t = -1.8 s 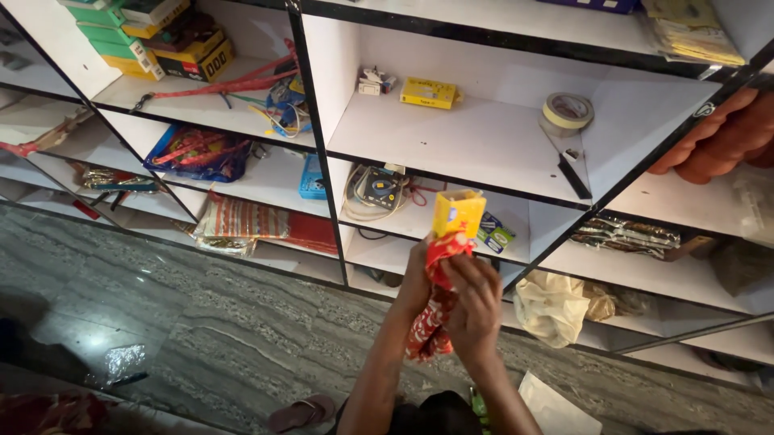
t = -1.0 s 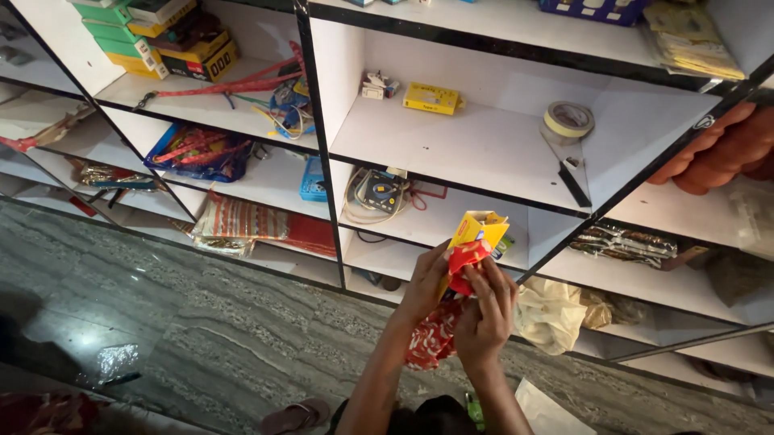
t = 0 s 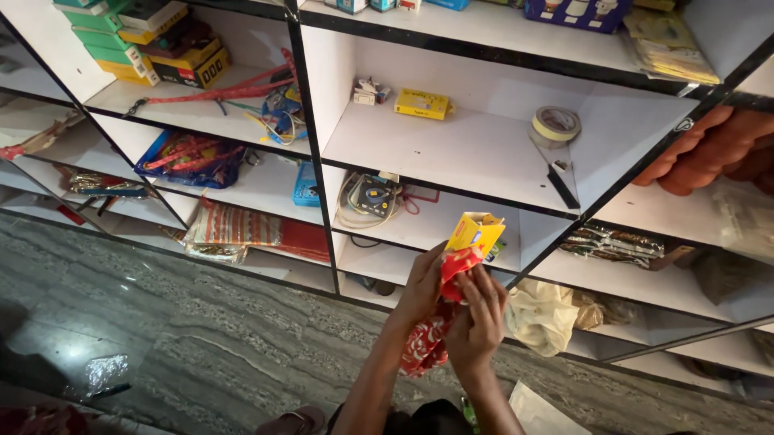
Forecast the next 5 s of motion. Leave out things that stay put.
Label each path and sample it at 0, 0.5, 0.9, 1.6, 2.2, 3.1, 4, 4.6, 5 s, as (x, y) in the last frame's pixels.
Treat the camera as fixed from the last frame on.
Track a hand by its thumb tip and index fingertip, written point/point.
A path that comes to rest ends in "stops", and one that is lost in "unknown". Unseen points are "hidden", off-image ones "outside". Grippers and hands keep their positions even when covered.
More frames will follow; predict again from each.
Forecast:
yellow and blue Polyfix box: (469, 245) (473, 241) (467, 237) (471, 232) (467, 242) (476, 243) (493, 245) (475, 240) (472, 242)
red patterned cloth: (438, 314) (440, 322) (443, 305) (445, 316) (445, 315) (449, 325) (450, 335) (452, 311) (454, 302)
left hand: (445, 254)/(464, 242) (452, 245)/(475, 242) (450, 238)/(472, 233) (451, 232)/(475, 228) (448, 242)/(470, 236) (453, 247)/(476, 242) (475, 244)/(493, 248) (458, 242)/(474, 247) (456, 243)/(472, 247)
right hand: (469, 300)/(461, 274) (484, 285)/(476, 258) (475, 287)/(472, 260) (484, 281)/(478, 259) (488, 283)/(480, 254) (485, 302)/(477, 272) (495, 303)/(489, 274) (480, 285)/(476, 264) (478, 285)/(474, 264)

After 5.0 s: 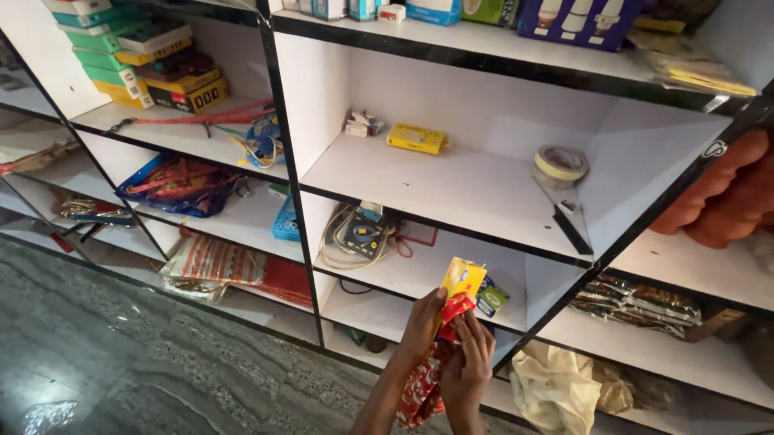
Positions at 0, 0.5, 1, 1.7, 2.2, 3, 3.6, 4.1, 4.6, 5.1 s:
yellow and blue Polyfix box: (458, 291) (465, 279) (472, 227) (447, 246) (422, 269) (469, 296) (491, 295) (505, 287) (469, 296) (478, 307)
red patterned cloth: (432, 366) (427, 383) (428, 331) (407, 346) (380, 351) (445, 391) (429, 427) (451, 391) (456, 394) (490, 402)
left hand: (439, 291)/(459, 298) (444, 283)/(462, 295) (441, 229)/(464, 239) (417, 247)/(441, 253) (389, 268)/(415, 268) (438, 291)/(464, 286) (450, 296)/(478, 306) (462, 297)/(489, 294) (472, 320)/(466, 271) (463, 323)/(479, 275)
right hand: (463, 346)/(458, 318) (473, 349)/(466, 313) (470, 305)/(469, 259) (450, 312)/(448, 269) (425, 320)/(420, 283) (495, 347)/(486, 311) (483, 373)/(473, 334) (503, 346)/(495, 315) (536, 358)/(530, 330) (562, 355)/(538, 322)

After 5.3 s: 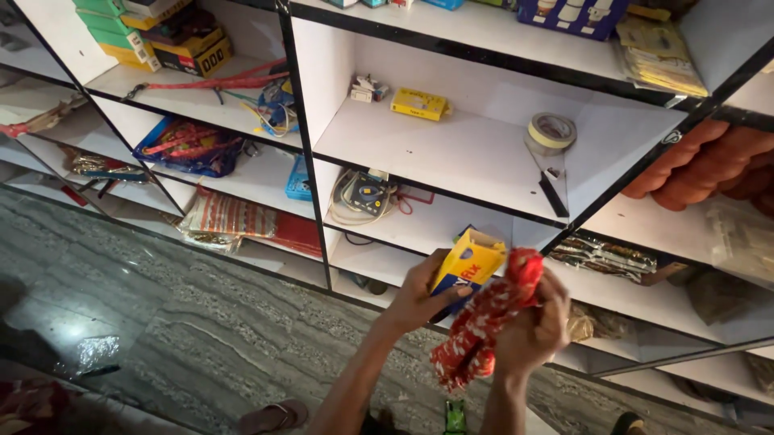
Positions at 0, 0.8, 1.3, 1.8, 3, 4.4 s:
yellow and blue Polyfix box: (466, 271) (461, 254) (453, 248) (460, 252) (461, 249) (483, 270)
red patterned cloth: (483, 320) (429, 347) (443, 334) (434, 361) (438, 345) (446, 339)
left hand: (467, 291)/(463, 261) (451, 262)/(463, 259) (444, 247)/(455, 236) (454, 254)/(454, 223) (452, 258)/(447, 216) (465, 275)/(478, 255)
right hand: (532, 286)/(522, 277) (473, 321)/(458, 313) (478, 327)/(466, 312) (466, 325)/(470, 316) (481, 313)/(474, 282) (472, 317)/(480, 293)

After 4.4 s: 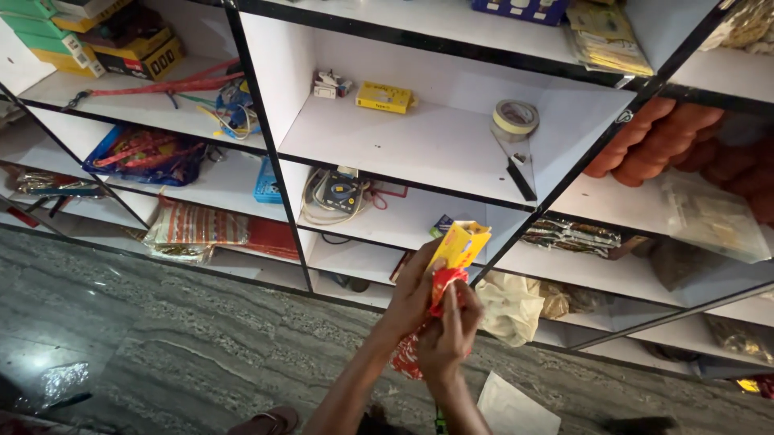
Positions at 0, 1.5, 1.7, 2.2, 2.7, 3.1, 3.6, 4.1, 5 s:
yellow and blue Polyfix box: (456, 255) (481, 296) (470, 282) (471, 275) (478, 280) (476, 274) (459, 247) (450, 256) (451, 261)
red patterned cloth: (426, 326) (421, 353) (420, 353) (432, 343) (415, 362) (423, 350) (422, 349) (444, 318) (461, 337)
left hand: (439, 261)/(450, 241) (465, 312)/(478, 272) (456, 302)/(466, 258) (456, 287)/(467, 245) (463, 294)/(473, 252) (462, 288)/(470, 248) (448, 263)/(440, 223) (449, 258)/(441, 228) (442, 270)/(459, 259)
right hand: (449, 303)/(455, 278) (477, 306)/(483, 293) (456, 312)/(469, 299) (462, 315)/(472, 295) (461, 299)/(482, 285) (468, 300)/(484, 283) (452, 294)/(467, 281) (455, 301)/(464, 288) (503, 309)/(503, 284)

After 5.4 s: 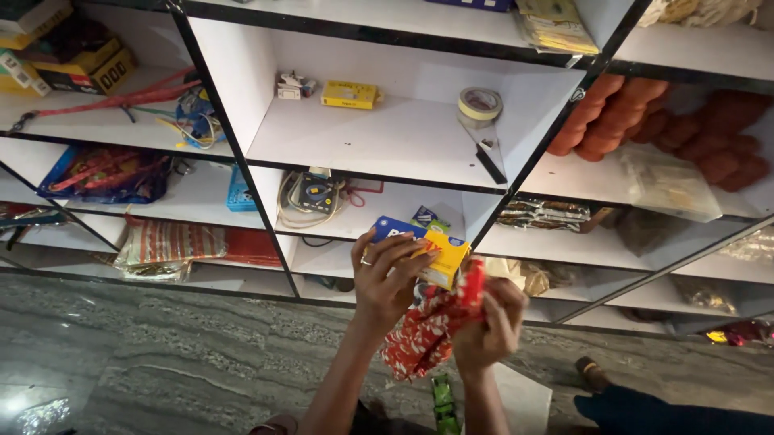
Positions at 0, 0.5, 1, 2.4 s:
yellow and blue Polyfix box: (421, 249) (440, 257) (420, 251) (322, 211)
red patterned cloth: (427, 331) (415, 338) (403, 318) (365, 279)
left hand: (417, 262)/(428, 251) (432, 270)/(426, 240) (405, 253)/(409, 231) (311, 210)/(312, 196)
right hand: (481, 294)/(479, 283) (454, 279)/(453, 261) (429, 275)/(430, 259) (396, 257)/(391, 244)

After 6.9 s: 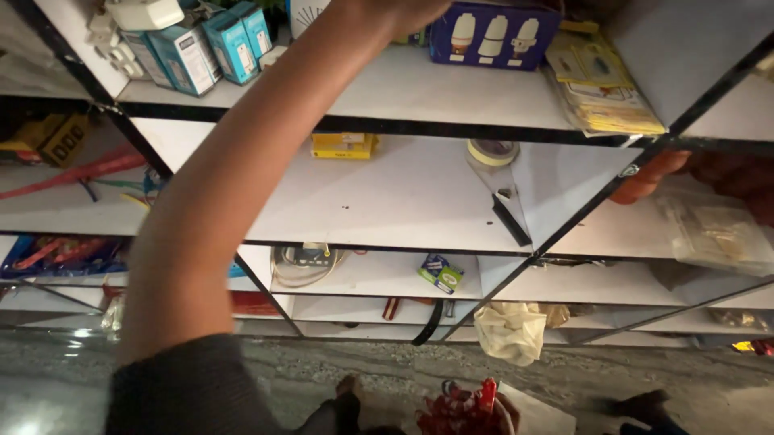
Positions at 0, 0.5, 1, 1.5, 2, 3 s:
green and blue nylon sleeves box: hidden (484, 281) outside (458, 399) (422, 393) (440, 395)
left hand: outside/(446, 5) (399, 289)/(467, 253) outside/(501, 401) outside/(429, 340) (388, 414)/(406, 364) (403, 394)/(428, 366)

